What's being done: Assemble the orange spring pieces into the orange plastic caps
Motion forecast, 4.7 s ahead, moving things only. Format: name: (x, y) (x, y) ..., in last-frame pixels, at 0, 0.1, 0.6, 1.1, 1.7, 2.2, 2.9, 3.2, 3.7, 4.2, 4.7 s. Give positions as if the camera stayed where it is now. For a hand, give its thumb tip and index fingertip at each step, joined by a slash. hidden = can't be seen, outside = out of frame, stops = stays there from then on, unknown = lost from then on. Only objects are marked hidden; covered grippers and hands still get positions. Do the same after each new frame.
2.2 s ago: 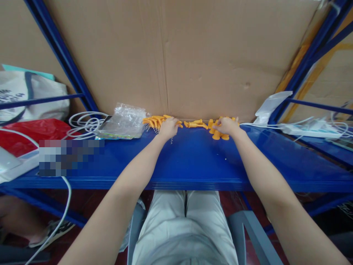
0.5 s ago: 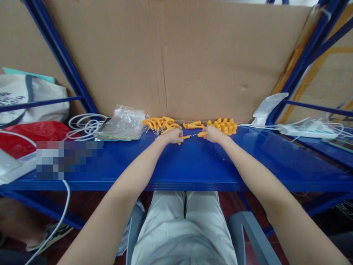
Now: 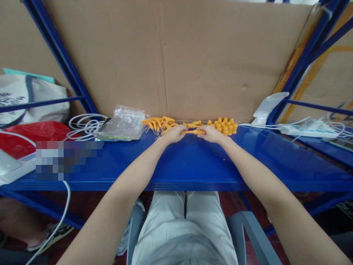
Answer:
right hand: (198, 135)/(193, 131) (198, 135)/(192, 130) (199, 130)/(198, 127) (197, 126)/(199, 130) (198, 124)/(200, 130) (197, 125)/(203, 133) (196, 127)/(200, 128) (197, 126)/(199, 129) (200, 129)/(194, 127) (199, 131)/(196, 128) (199, 132)/(199, 131)

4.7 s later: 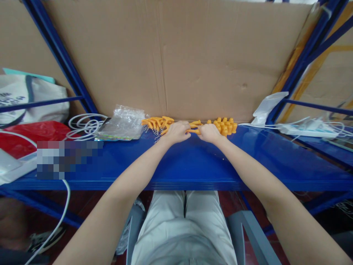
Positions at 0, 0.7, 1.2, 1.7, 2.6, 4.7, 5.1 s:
left hand: (186, 132)/(188, 132) (187, 134)/(189, 133) (187, 133)/(187, 133) (190, 130)/(188, 133) (190, 131)/(189, 133) (177, 137)/(183, 138) (177, 137)/(183, 138)
right hand: (198, 132)/(199, 131) (197, 134)/(197, 135) (198, 130)/(199, 130) (198, 133)/(199, 134) (196, 140)/(198, 141) (210, 130)/(209, 128) (208, 131)/(207, 129)

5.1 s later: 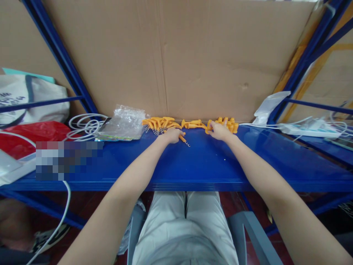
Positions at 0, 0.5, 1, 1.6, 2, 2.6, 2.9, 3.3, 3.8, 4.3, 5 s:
orange T-handle corkscrew: (183, 139) (185, 133) (186, 132) (188, 131) (188, 131) (187, 130) (186, 129) (187, 129) (190, 130) (189, 129) (187, 128)
orange plastic cap: (208, 130) (203, 134) (201, 132) (200, 131) (200, 132) (198, 132) (197, 128) (198, 130) (200, 132) (200, 130) (199, 129)
left hand: (177, 137)/(183, 138) (180, 133)/(181, 130) (181, 133)/(181, 129) (183, 133)/(184, 128) (185, 134)/(185, 130) (183, 132)/(184, 130) (182, 131)/(183, 129) (183, 131)/(184, 129) (187, 132)/(188, 131) stops
right hand: (209, 131)/(208, 129) (202, 135)/(203, 132) (202, 134)/(199, 131) (200, 133)/(195, 129) (198, 134)/(193, 129) (199, 130)/(198, 128) (198, 132)/(200, 126) (199, 131)/(199, 130) (199, 134)/(198, 131) (199, 133)/(198, 128) (199, 131)/(196, 128)

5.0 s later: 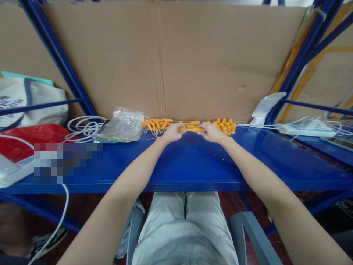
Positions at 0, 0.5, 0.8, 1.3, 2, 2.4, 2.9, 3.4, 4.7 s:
left hand: (185, 132)/(185, 131) (185, 131)/(185, 131) (187, 131)/(186, 130) (188, 131)/(187, 131) (188, 131)/(186, 129) (187, 130)/(187, 128) (185, 134)/(186, 132) (179, 132)/(181, 123) (172, 137)/(176, 137)
right hand: (198, 132)/(194, 129) (196, 133)/(194, 127) (197, 132)/(195, 130) (197, 132)/(195, 129) (196, 132)/(193, 128) (195, 132)/(193, 129) (196, 137)/(193, 133) (203, 129)/(201, 127) (200, 122)/(197, 120)

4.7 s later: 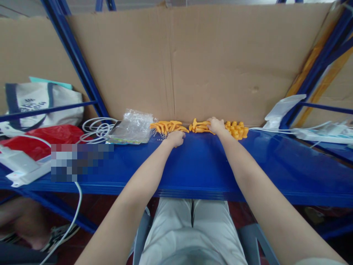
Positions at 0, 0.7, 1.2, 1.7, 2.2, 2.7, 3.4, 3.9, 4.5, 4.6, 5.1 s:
orange T-handle corkscrew: hidden hidden hidden hidden hidden (187, 136) (196, 138) (193, 143) (191, 142) (191, 141) (191, 134)
orange plastic cap: (219, 127) (219, 127) (219, 127) (217, 129) (217, 124) (213, 136) (207, 138) (206, 137) (207, 136) (208, 135) (211, 135)
left hand: (180, 139)/(184, 139) (182, 140)/(185, 140) (182, 139)/(185, 140) (182, 140)/(185, 139) (183, 140)/(186, 140) (182, 141)/(189, 140) (196, 141)/(205, 143) (189, 136)/(188, 136) (190, 144)/(186, 145) (188, 143)/(186, 143) (184, 135)/(187, 133)
right hand: (208, 125)/(206, 122) (211, 128)/(208, 126) (221, 128)/(216, 119) (218, 128)/(216, 125) (218, 122)/(217, 120) (212, 136)/(211, 130) (203, 141)/(201, 138) (203, 141)/(203, 139) (209, 138)/(204, 133) (210, 137)/(205, 132) (213, 136)/(210, 131)

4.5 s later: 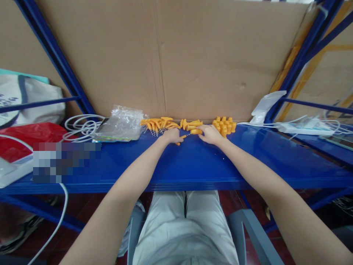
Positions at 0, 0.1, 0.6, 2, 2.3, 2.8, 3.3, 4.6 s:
orange T-handle corkscrew: (183, 138) (183, 137) (182, 130) stops
left hand: (181, 140)/(178, 141) (180, 139)/(178, 139) (175, 131)/(178, 129) (180, 130)/(183, 128) (181, 132)/(182, 129) stops
right hand: (199, 134)/(195, 129) (201, 133)/(196, 128) (203, 132)/(201, 127) (200, 130)/(196, 124) (200, 132)/(198, 126) (196, 132)/(196, 128) (195, 128)/(196, 130) (197, 129)/(198, 130)

